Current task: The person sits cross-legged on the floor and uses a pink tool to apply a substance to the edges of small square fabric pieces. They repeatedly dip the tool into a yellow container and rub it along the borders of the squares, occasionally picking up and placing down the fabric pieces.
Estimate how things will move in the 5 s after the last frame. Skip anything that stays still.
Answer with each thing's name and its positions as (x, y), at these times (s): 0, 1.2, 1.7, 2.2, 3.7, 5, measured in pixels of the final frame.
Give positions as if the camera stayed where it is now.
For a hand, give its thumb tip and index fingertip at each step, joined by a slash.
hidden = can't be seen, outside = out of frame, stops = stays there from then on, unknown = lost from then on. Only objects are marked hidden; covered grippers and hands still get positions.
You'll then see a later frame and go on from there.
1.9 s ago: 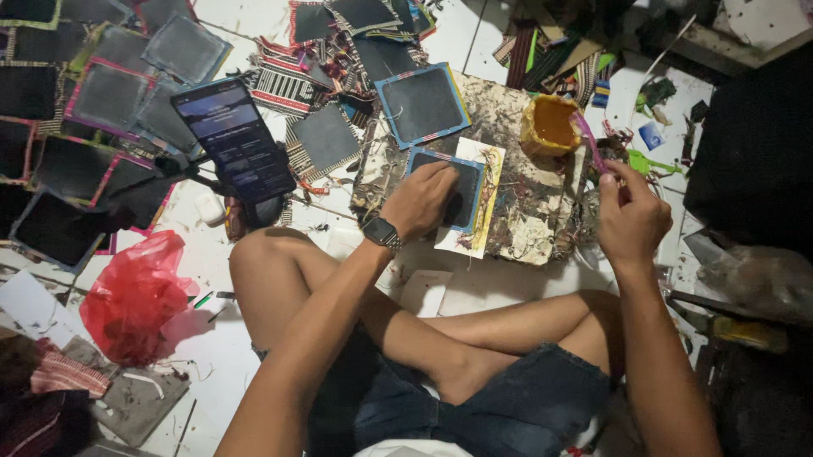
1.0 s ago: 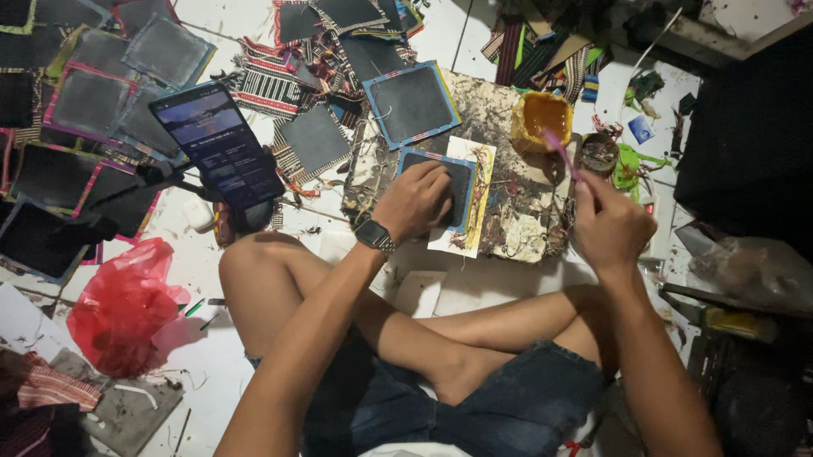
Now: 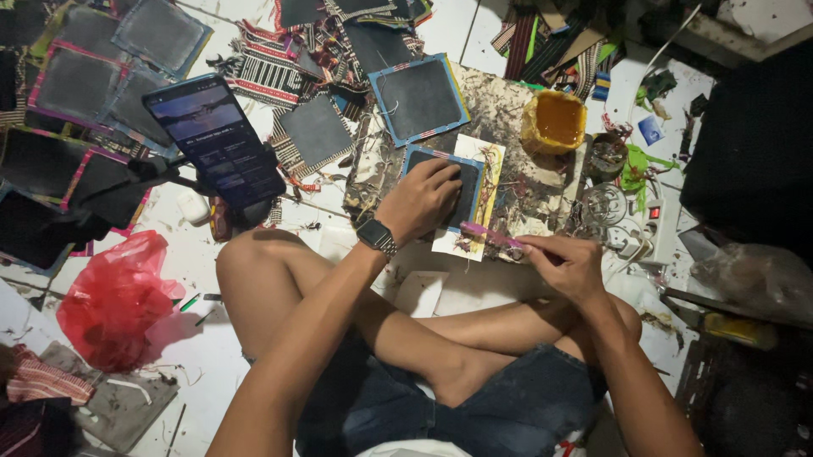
pink toothbrush: (503, 240) (506, 210) (503, 240) (510, 199) (592, 164) (540, 214)
right hand: (526, 248)/(520, 241) (530, 224)/(526, 215) (523, 257)/(518, 247) (531, 215)/(527, 206) (596, 195)/(598, 179) (562, 233)/(558, 219)

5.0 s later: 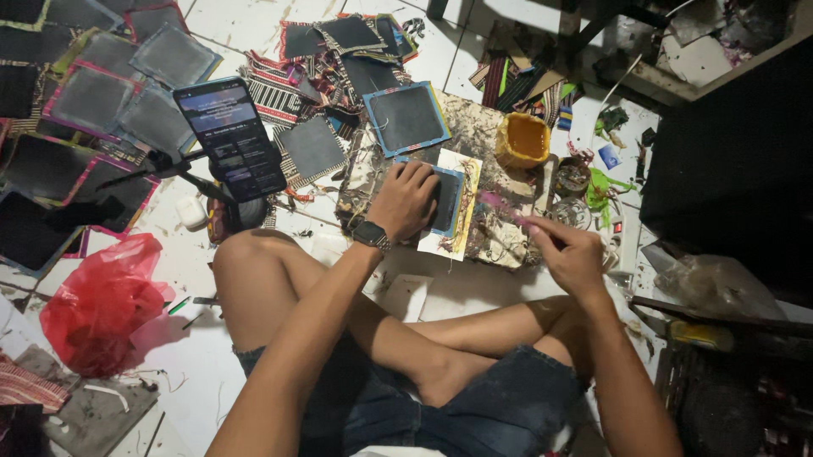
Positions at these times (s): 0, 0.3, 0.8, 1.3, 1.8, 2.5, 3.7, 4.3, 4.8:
pink toothbrush: (513, 216) (490, 209) (486, 196) (484, 238) (522, 257) (536, 271) (531, 268) (539, 249) (544, 152)
left hand: (433, 200)/(436, 181) (433, 200)/(436, 179) (435, 200)/(436, 179) (435, 200)/(436, 180) (435, 190)/(438, 164) (426, 181)/(419, 177) (405, 185)/(400, 178) (428, 215)/(437, 193) (440, 216)/(448, 200)
right hand: (532, 232)/(528, 219) (509, 224)/(503, 214) (505, 214)/(499, 203) (504, 251)/(498, 241) (537, 275)/(533, 263) (539, 299)/(542, 282) (535, 295)/(537, 278) (546, 271)/(548, 256) (554, 175)/(549, 164)

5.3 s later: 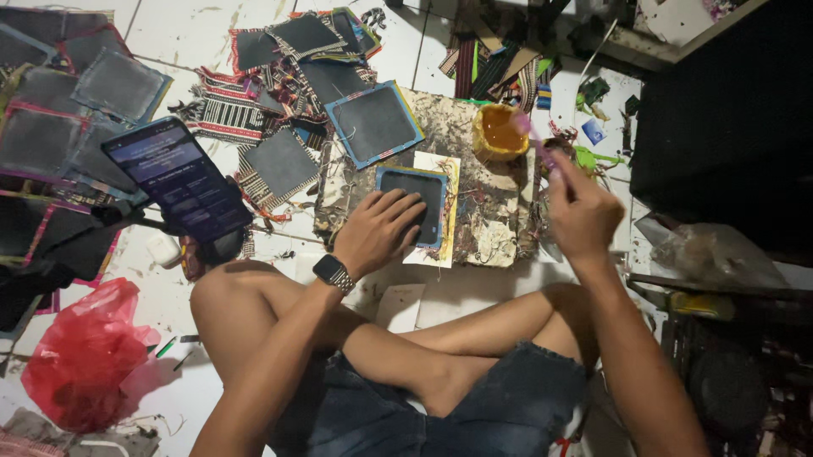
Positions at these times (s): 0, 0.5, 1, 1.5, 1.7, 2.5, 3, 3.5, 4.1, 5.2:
pink toothbrush: (539, 147) (515, 202) (478, 198) (471, 261) (473, 247) (522, 147) (507, 221) (473, 246) (469, 250) (525, 154)
right hand: (558, 174)/(555, 156) (531, 221)/(526, 209) (495, 214)/(489, 204) (495, 270)/(488, 263) (492, 259)/(485, 251) (536, 163)/(532, 153) (526, 236)/(519, 225) (494, 257)/(485, 247) (488, 260)/(482, 252) (541, 178)/(538, 167)

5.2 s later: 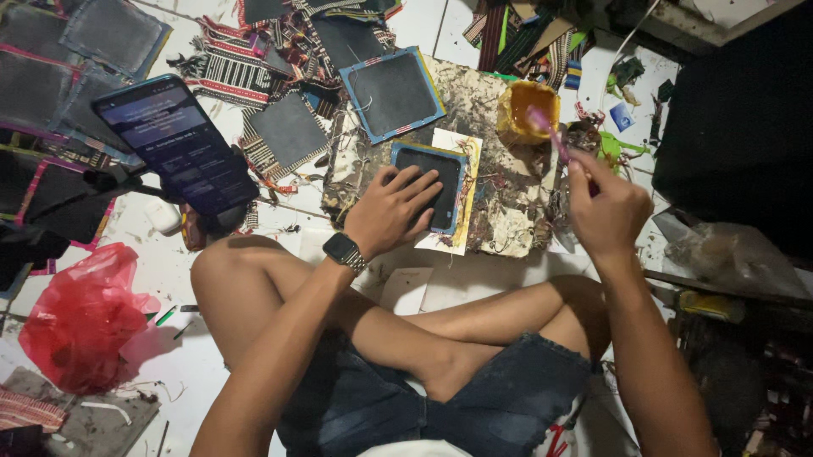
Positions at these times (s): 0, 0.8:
pink toothbrush: (556, 140) (494, 199)
right hand: (571, 167)/(570, 155) (515, 215)/(510, 205)

